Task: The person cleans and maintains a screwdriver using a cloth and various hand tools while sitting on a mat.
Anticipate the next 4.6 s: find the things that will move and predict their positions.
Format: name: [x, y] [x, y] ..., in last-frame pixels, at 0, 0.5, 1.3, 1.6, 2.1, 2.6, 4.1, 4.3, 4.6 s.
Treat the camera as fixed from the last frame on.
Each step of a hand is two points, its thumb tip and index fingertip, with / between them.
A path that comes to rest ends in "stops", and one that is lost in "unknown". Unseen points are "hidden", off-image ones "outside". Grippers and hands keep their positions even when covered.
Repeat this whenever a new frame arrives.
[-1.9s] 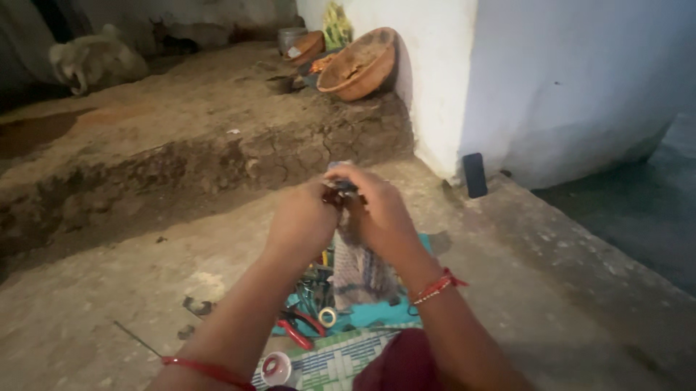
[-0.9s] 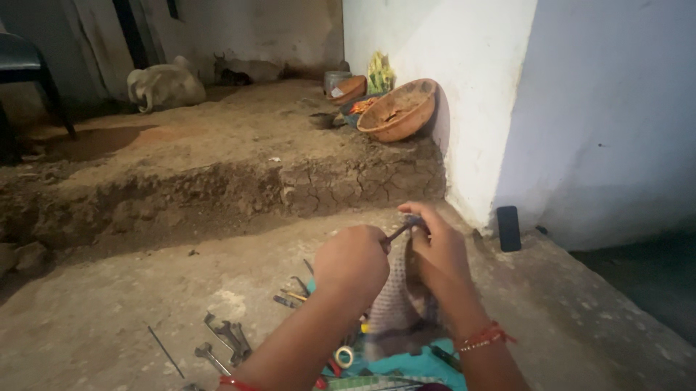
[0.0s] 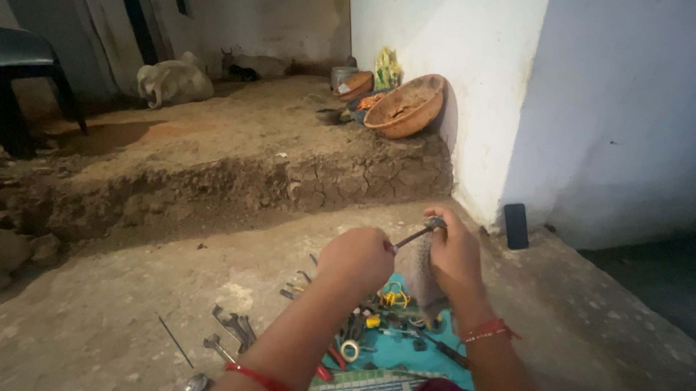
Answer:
checkered cloth rag: [419, 272] [389, 300] [406, 285] [421, 270] [412, 276] [426, 271] [356, 324] [358, 324] [353, 338]
thin rusty metal file: [407, 241] [402, 229] [409, 246] [409, 239] [409, 240] [419, 233] [345, 286] [345, 289] [337, 292]
left hand: [388, 254]/[387, 256] [385, 243]/[386, 242] [397, 258]/[407, 269] [392, 255]/[408, 256] [401, 249]/[415, 250] [410, 242]/[418, 242] [341, 270]/[350, 271] [342, 271]/[354, 272] [338, 269]/[349, 271]
right hand: [438, 231]/[430, 213] [432, 213]/[426, 192] [445, 218]/[444, 215] [462, 208]/[462, 207] [435, 199]/[438, 193] [447, 202]/[452, 194] [352, 276]/[348, 268] [350, 277]/[346, 269] [344, 279]/[341, 269]

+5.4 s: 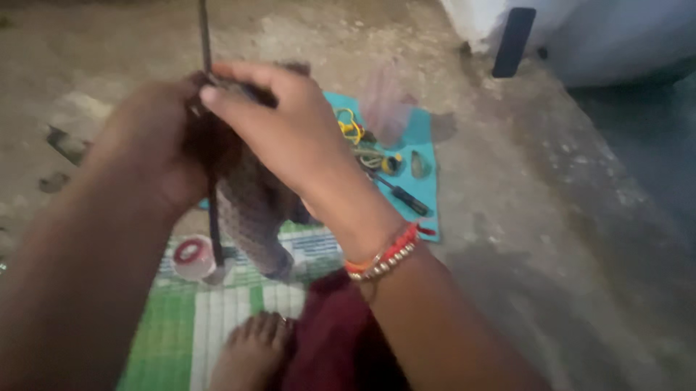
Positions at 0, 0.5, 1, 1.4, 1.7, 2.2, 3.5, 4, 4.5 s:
checkered cloth rag: [252, 201] [247, 197] [248, 176] [336, 81] [438, 9] [317, 28] [254, 96] [279, 73] [286, 84]
thin rusty metal file: [209, 125] [220, 131] [232, 72] outside outside outside outside outside outside
left hand: [202, 82]/[224, 81] [206, 90]/[233, 90] [220, 31]/[252, 32] outside unknown
right hand: [217, 101]/[220, 76] [213, 108]/[219, 77] [218, 65]/[206, 33] outside unknown

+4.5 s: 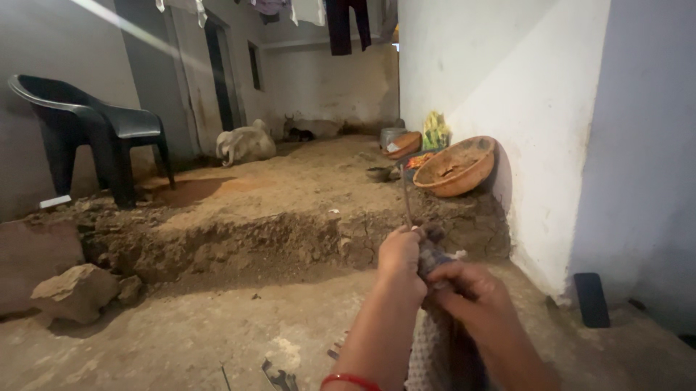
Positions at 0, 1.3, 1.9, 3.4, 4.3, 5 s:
checkered cloth rag: [437, 342] [431, 348] [426, 362] [491, 341] [474, 361] [482, 361]
thin rusty metal file: [413, 234] [403, 230] [405, 232] [459, 261] [440, 264] [426, 265]
left hand: [419, 232]/[421, 222] [407, 225]/[412, 220] [406, 228]/[414, 224] [444, 268]/[436, 270] [421, 259]/[419, 265] [425, 265]/[431, 270]
right hand: [438, 293]/[432, 281] [420, 296]/[417, 274] [423, 292]/[419, 284] [488, 265]/[477, 242] [481, 272]/[473, 256] [491, 278]/[483, 257]

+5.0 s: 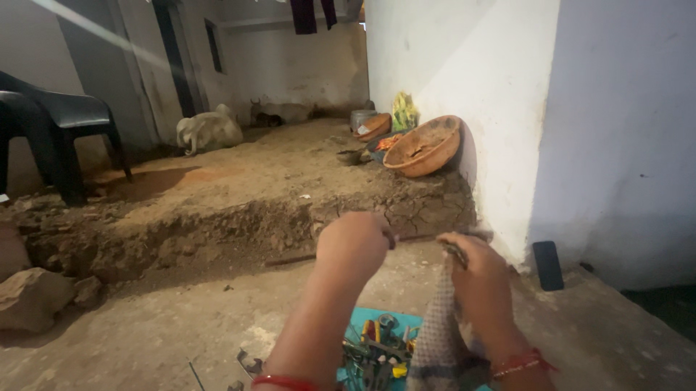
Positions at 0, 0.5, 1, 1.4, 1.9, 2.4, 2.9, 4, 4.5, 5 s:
checkered cloth rag: [442, 331] [434, 321] [447, 306] [456, 298] [419, 320] [411, 328] [395, 338] outside outside [396, 381]
thin rusty metal file: [386, 243] [383, 252] [388, 254] [386, 252] [411, 255] [388, 236] [354, 218] [272, 372] outside [278, 372]
left hand: [385, 243]/[391, 248] [396, 248]/[406, 253] [417, 246]/[421, 248] [414, 231]/[418, 226] [414, 225]/[415, 225] [384, 209]/[389, 208] [344, 190]/[356, 193] [277, 376]/[279, 383] outside/[254, 386] [253, 363]/[253, 341]
right hand: [449, 252]/[441, 232] [448, 236]/[442, 230] [492, 233]/[476, 225] [493, 222]/[487, 225] [434, 229]/[429, 224] [396, 253]/[392, 243] [376, 267]/[376, 253] [343, 356]/[347, 340] [368, 361]/[365, 337] [407, 337]/[400, 320]

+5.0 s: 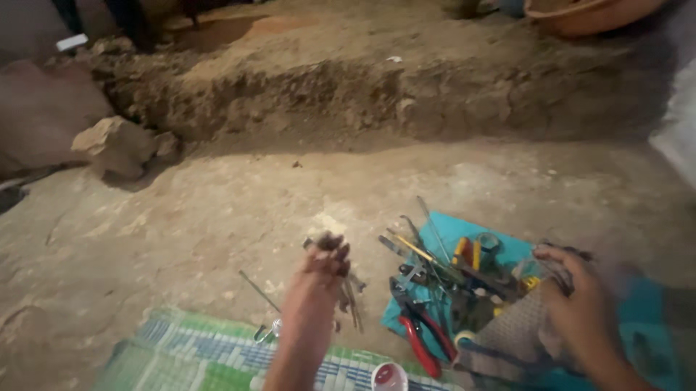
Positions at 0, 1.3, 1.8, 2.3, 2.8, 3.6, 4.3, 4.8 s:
checkered cloth rag: [520, 331] [486, 335] [491, 333] [595, 302] [606, 237] outside outside outside
green-handled yellow screwdriver: [426, 256] [439, 253] [435, 246] [526, 238] [465, 206] [257, 376] [315, 349] [319, 383]
left hand: [331, 273]/[330, 246] [315, 256]/[318, 242] [325, 243]/[325, 224] [476, 257]/[480, 240] [438, 277]/[469, 253] [223, 388]/[261, 385] [278, 386]/[326, 353] outside/[325, 359]
right hand: [551, 281]/[542, 254] [462, 267]/[451, 258] [460, 259]/[467, 245] [616, 184]/[597, 192] outside outside outside outside

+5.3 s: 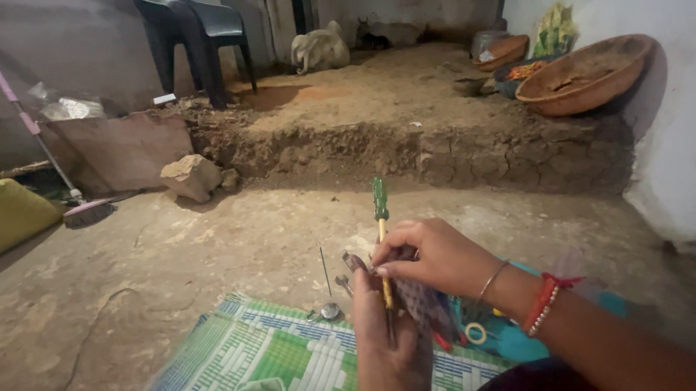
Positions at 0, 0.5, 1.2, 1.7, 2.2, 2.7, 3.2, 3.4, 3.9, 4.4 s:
checkered cloth rag: [426, 306] [426, 315] [422, 324] [435, 353] [435, 356] [432, 341] [439, 335] [436, 321] stops
green-handled yellow screwdriver: [385, 261] [374, 271] [373, 272] [363, 276] [365, 276] [368, 269] [373, 268] [378, 261] stops
left hand: [363, 266]/[397, 242] [363, 256]/[382, 236] [364, 261]/[378, 233] [353, 269]/[360, 244] [353, 262]/[362, 241] [358, 265]/[373, 238] [363, 266]/[379, 240] [375, 263]/[392, 238] [376, 260]/[390, 241] [379, 259]/[397, 242]
right hand: [385, 275]/[380, 263] [378, 271]/[373, 262] [382, 294]/[373, 286] [394, 342]/[384, 339] [396, 342]/[388, 337] [393, 326]/[382, 312] [399, 308]/[388, 298] [389, 282]/[380, 271] [395, 287]/[386, 277] [397, 288]/[389, 277]

